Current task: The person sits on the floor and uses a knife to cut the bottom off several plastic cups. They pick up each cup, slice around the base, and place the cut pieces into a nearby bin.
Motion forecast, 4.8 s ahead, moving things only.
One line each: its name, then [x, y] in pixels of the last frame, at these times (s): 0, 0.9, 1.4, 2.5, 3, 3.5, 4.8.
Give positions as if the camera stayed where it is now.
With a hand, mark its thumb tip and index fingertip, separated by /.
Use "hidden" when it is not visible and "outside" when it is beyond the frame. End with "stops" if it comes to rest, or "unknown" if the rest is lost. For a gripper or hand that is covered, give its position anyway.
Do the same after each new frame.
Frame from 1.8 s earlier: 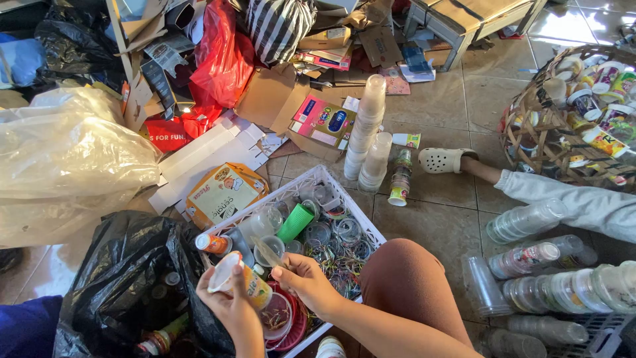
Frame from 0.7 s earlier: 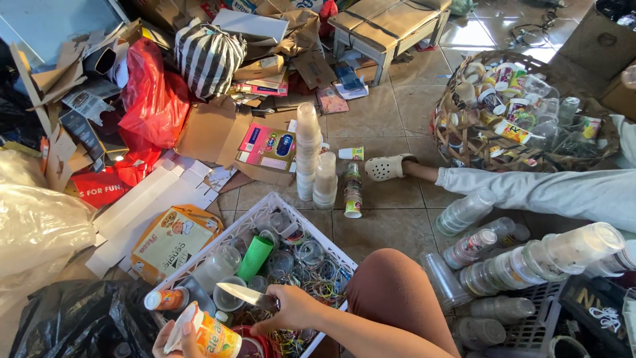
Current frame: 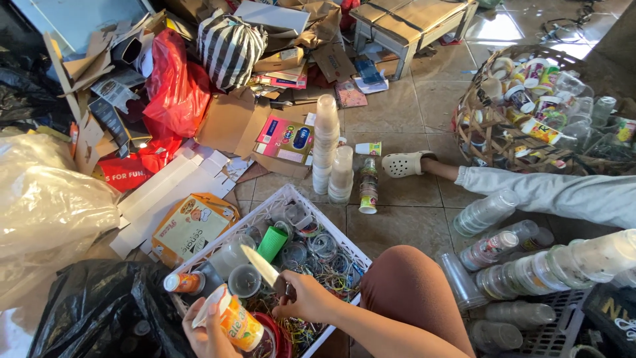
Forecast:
orange printed plastic cup: [232, 319] [247, 318] [249, 316] [251, 312] [250, 313] [250, 316] [248, 310]
knife with dark handle: [271, 275] [281, 264] [282, 261] hidden hidden hidden [298, 278]
left hand: [211, 308]/[200, 304] [232, 304]/[223, 297] [245, 305]/[228, 293] [248, 297]/[233, 287] [245, 298]/[228, 287] [246, 300]/[230, 289] [254, 308]/[235, 295]
right hand: [273, 313]/[279, 296] [281, 295]/[286, 287] [281, 292]/[287, 284] unknown

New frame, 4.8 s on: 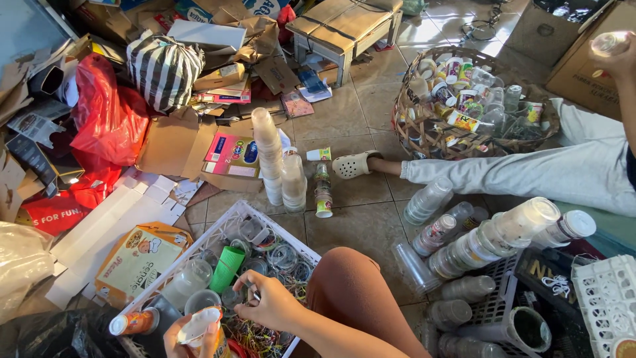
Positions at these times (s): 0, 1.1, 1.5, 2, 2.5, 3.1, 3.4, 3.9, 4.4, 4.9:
orange printed plastic cup: [206, 333] [215, 333] [216, 333] [221, 331] [227, 334] [231, 336] [229, 335] [229, 334] [232, 341] [229, 347]
knife with dark handle: [248, 290] [243, 303] [237, 298] [236, 295] [237, 293] [239, 290] [239, 289] [238, 290] [228, 304] [222, 314]
left hand: [212, 330]/[191, 320] [214, 328]/[198, 319] [214, 325]/[203, 317] [217, 324]/[209, 316] [209, 325]/[217, 312] [219, 324]/[219, 313] [220, 324]/[219, 313] [221, 321]/[220, 313] [218, 324]/[224, 319] [213, 323]/[227, 323]
right hand: [240, 310]/[238, 292] [231, 321]/[230, 312] [228, 326]/[228, 319] [227, 322]/[231, 318] [226, 319]/[233, 316] [227, 316]/[234, 315] [227, 318]/[233, 314] [228, 314]/[232, 314] [224, 324]/[230, 320] [223, 328]/[232, 328]

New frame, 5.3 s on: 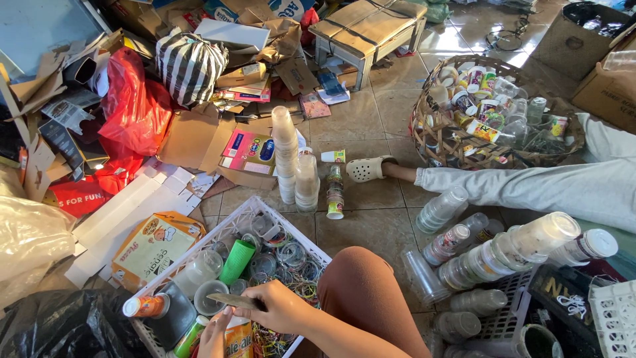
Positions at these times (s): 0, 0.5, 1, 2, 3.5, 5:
orange printed plastic cup: [237, 336] [237, 338] [236, 338] [234, 342] [239, 306] [199, 323]
knife with dark handle: [238, 301] [239, 303] [239, 301] [239, 296] [260, 272] [237, 292]
left hand: [226, 312]/[234, 312] [228, 315]/[235, 314] [229, 314]/[236, 312] [224, 311]/[233, 307] [221, 290]/[220, 276] [214, 329]/[183, 304]
right hand: [238, 314]/[248, 316] [238, 316]/[248, 319] [237, 314]/[248, 320] [237, 310]/[236, 305] [262, 272]/[254, 270] [243, 296]/[236, 295]

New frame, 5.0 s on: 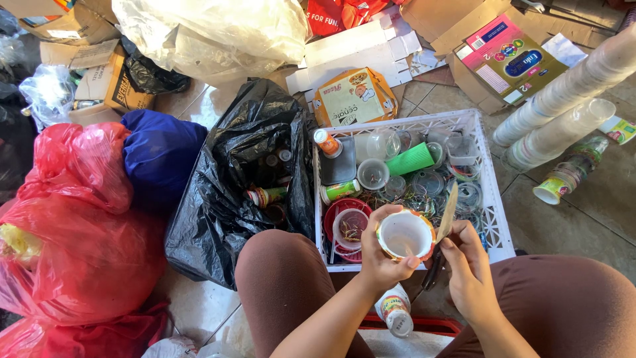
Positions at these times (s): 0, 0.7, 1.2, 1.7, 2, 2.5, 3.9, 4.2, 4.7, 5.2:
orange printed plastic cup: [405, 239] [404, 238] [393, 230] [377, 222] [374, 220] [398, 231] [373, 215] [393, 221] [414, 240] [412, 236]
knife with dark handle: [441, 234] [439, 232] [430, 236] [417, 238] [416, 237] [431, 230] [414, 239] [426, 234] [436, 250] [435, 251]
left hand: [419, 258]/[399, 209] [418, 258]/[397, 209] [407, 248]/[385, 203] [392, 234]/[366, 197] [391, 236]/[363, 198] [407, 253]/[388, 205] [391, 230]/[360, 190] [411, 241]/[381, 196] [431, 270]/[412, 217] [431, 263]/[410, 212]
right hand: [445, 242]/[439, 235] [442, 243]/[435, 234] [435, 244]/[426, 241] [423, 244]/[413, 242] [422, 243]/[412, 241] [436, 240]/[424, 234] [419, 244]/[411, 237] [430, 238]/[420, 235] [451, 234]/[441, 232] [445, 238]/[439, 236]

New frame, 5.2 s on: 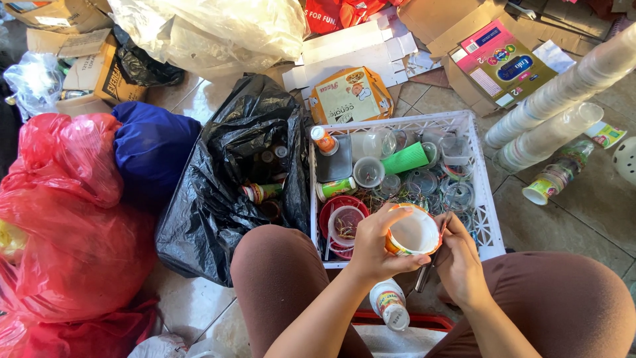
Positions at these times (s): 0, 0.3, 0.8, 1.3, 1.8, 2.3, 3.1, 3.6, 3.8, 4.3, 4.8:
orange printed plastic cup: [411, 233] [410, 231] [402, 225] [383, 220] [403, 228] [409, 229] [407, 232] [411, 235] [411, 236] [407, 229] [390, 214]
knife with dark handle: [432, 249] [433, 246] [437, 230] [426, 231] [438, 227] [442, 228] [438, 233] [442, 240] [445, 239] [445, 252] [450, 208]
left hand: [430, 260]/[410, 209] [428, 258]/[408, 209] [412, 246]/[392, 202] [389, 235]/[369, 197] [412, 251]/[394, 206] [422, 252]/[402, 208] [420, 254]/[397, 208] [427, 257]/[402, 207] [433, 260]/[405, 211] [428, 244]/[397, 203] [407, 225]/[379, 189]
right hand: [443, 236]/[437, 234] [443, 235]/[434, 233] [440, 239]/[429, 237] [431, 241]/[424, 243] [440, 234]/[433, 235] [444, 235]/[435, 234] [440, 240]/[426, 234] [444, 235]/[428, 233] [446, 236]/[436, 241] [459, 249]/[453, 258] [427, 235]/[469, 202]

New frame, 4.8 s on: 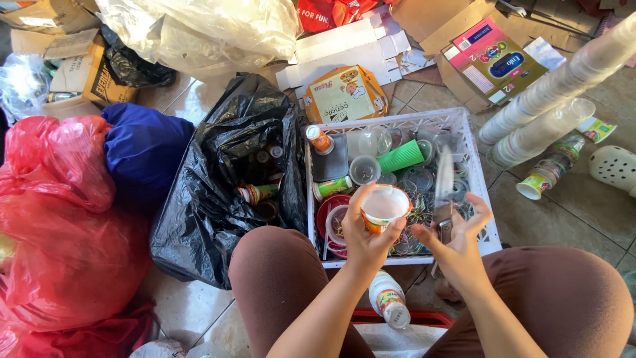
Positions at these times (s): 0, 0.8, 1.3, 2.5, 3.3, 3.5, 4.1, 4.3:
orange printed plastic cup: [385, 210] [384, 209] [400, 197] [409, 204] [404, 200] [406, 200] [409, 206] [408, 207]
knife with dark handle: [443, 204] [427, 216] [409, 220] [421, 220] [416, 217] [419, 216] [422, 222] [423, 220]
left hand: [401, 221]/[373, 185] [390, 221]/[360, 183] [391, 219]/[372, 179] [397, 225]/[382, 183] [390, 219]/[376, 181] [390, 220]/[378, 180] [395, 225]/[385, 182] [395, 225]/[384, 183]
right hand: [422, 230]/[462, 197] [423, 240]/[433, 220] [415, 238]/[418, 222] [427, 236]/[437, 218] stops

